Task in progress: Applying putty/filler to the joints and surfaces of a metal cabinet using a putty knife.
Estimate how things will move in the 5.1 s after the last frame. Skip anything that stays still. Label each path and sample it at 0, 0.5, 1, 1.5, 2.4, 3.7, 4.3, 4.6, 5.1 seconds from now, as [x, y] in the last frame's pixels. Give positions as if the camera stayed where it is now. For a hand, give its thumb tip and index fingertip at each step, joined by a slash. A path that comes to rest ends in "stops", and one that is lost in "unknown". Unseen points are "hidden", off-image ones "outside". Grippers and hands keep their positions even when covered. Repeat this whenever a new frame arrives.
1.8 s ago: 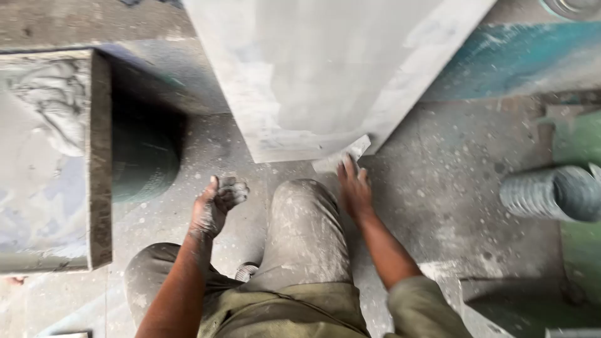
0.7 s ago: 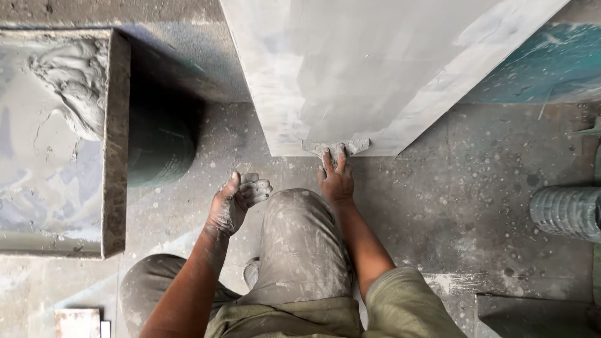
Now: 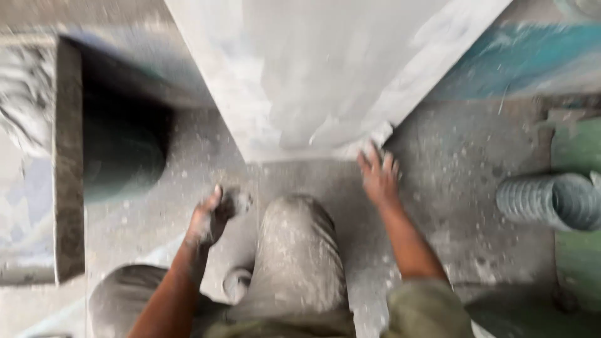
wide metal putty knife: [366, 143] [337, 137] [326, 153] [335, 115] [311, 150] [221, 59] [298, 202] [303, 223] [338, 269]
left hand: [215, 191]/[238, 190] [224, 189]/[243, 192] [210, 192]/[233, 192] [203, 188]/[226, 185] [202, 195]/[226, 196] [29, 215]/[143, 140] [145, 167]/[197, 153] [77, 103]/[199, 89] unknown
right hand: [370, 171]/[359, 156] [321, 159]/[333, 138] [337, 178]/[326, 163] [332, 143]/[327, 126] [291, 178]/[297, 155] [245, 114]/[228, 87] [319, 238]/[310, 204] [322, 274]/[311, 236] [338, 325]/[335, 276]

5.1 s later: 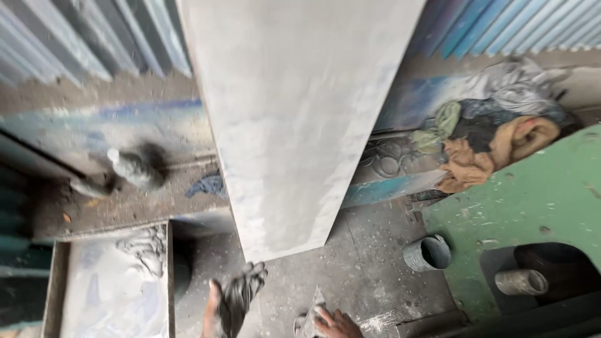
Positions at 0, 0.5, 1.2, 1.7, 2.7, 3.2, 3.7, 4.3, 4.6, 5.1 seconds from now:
wide metal putty knife: [315, 311] [350, 285] [325, 139] [263, 315] outside hidden hidden hidden hidden hidden
left hand: [209, 278]/[250, 265] [229, 315]/[275, 282] [101, 324]/[153, 301] outside/[108, 251] unknown
right hand: outside/[314, 315] [357, 314]/[352, 277] [319, 167]/[326, 142] [289, 294]/[250, 305] outside unknown

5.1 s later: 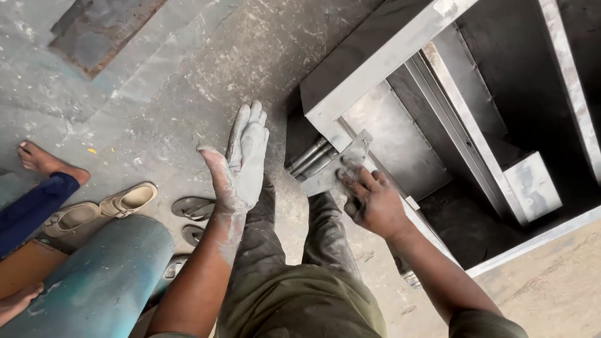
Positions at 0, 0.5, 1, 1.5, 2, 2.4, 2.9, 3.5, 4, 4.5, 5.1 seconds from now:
wide metal putty knife: [336, 168] [327, 109] [358, 100] [375, 67] [418, 47] outside [381, 69] [328, 150] [347, 139] [350, 169] [377, 191]
left hand: [200, 151]/[246, 108] [261, 170]/[290, 149] [266, 164]/[292, 149] [274, 167]/[298, 155] [297, 159]/[318, 150] [329, 136]/[351, 133] [227, 53]/[263, 79] [318, 83]/[333, 113] [310, 108]/[319, 131] [317, 123]/[323, 142] [337, 161]/[335, 175]
right hand: [348, 207]/[340, 174] [330, 140]/[322, 118] [358, 137]/[345, 115] [385, 101]/[373, 80] [425, 76]/[414, 55] outside [359, 78]/[370, 64] [299, 163]/[314, 148] [321, 154]/[339, 138] [330, 177]/[343, 165] [358, 195]/[373, 187]

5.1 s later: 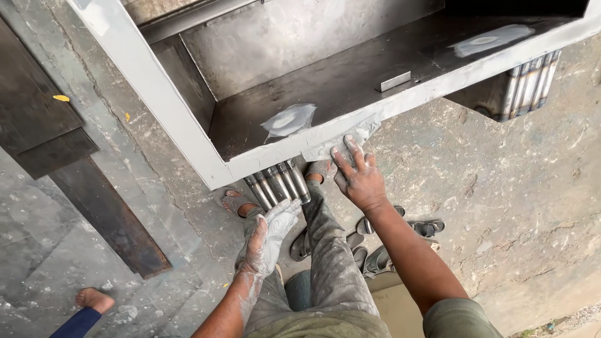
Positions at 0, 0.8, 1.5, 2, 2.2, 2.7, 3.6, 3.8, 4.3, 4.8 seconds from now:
wide metal putty knife: [343, 142] [251, 177] [265, 154] [304, 138] [321, 153] [350, 128] [422, 105] [354, 122] [247, 194] [334, 130]
left hand: [256, 215]/[285, 200] [215, 250]/[271, 219] [159, 240]/[223, 213] [200, 222]/[251, 200] [218, 215]/[264, 196] [270, 193]/[305, 183] [220, 228]/[258, 209] [168, 233]/[210, 206] [151, 216]/[176, 191] [138, 223]/[166, 194]
right hand: [333, 169]/[333, 146] [257, 214]/[246, 189] [262, 190]/[259, 161] [297, 173]/[298, 145] [316, 187]/[316, 158] [345, 162]/[344, 132] [401, 125]/[412, 108] [339, 133]/[342, 130] [237, 210]/[243, 210] [317, 141]/[331, 131]

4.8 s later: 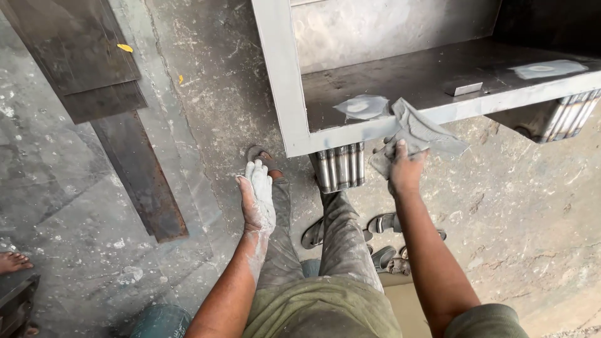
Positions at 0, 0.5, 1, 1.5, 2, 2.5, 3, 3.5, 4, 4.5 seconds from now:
wide metal putty knife: [418, 134] [316, 164] [327, 199] [575, 213] outside outside outside [573, 123] [568, 99] outside
left hand: [237, 183]/[252, 166] [223, 174]/[234, 159] [231, 213]/[253, 176] outside outside outside outside [570, 186]/[558, 162] [532, 209]/[524, 177] outside
right hand: [402, 141]/[412, 135] [306, 187]/[311, 180] [334, 216]/[332, 193] outside/[567, 201] outside outside outside [569, 158]/[573, 129] [584, 124]/[560, 113] outside

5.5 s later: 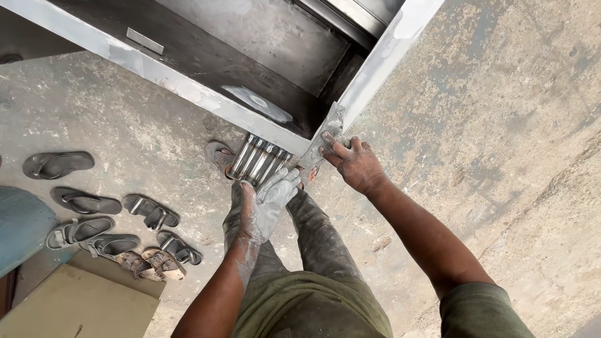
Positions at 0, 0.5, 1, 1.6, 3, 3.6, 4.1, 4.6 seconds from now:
wide metal putty knife: [324, 138] [346, 118] [381, 94] [441, 42] [426, 54] [266, 128] [262, 142] [269, 105]
left hand: [237, 181]/[282, 167] [309, 188]/[345, 193] [299, 182]/[336, 187] [305, 167]/[345, 177] [187, 181]/[237, 194] [112, 150]/[167, 139] [121, 146]/[165, 135] [103, 177]/[156, 163]
right hand: [337, 162]/[323, 149] [356, 144]/[344, 131] [390, 128]/[376, 111] [444, 75]/[436, 50] [394, 72]/[411, 62] [255, 152]/[266, 143] [250, 173]/[261, 146] [263, 124]/[285, 111]

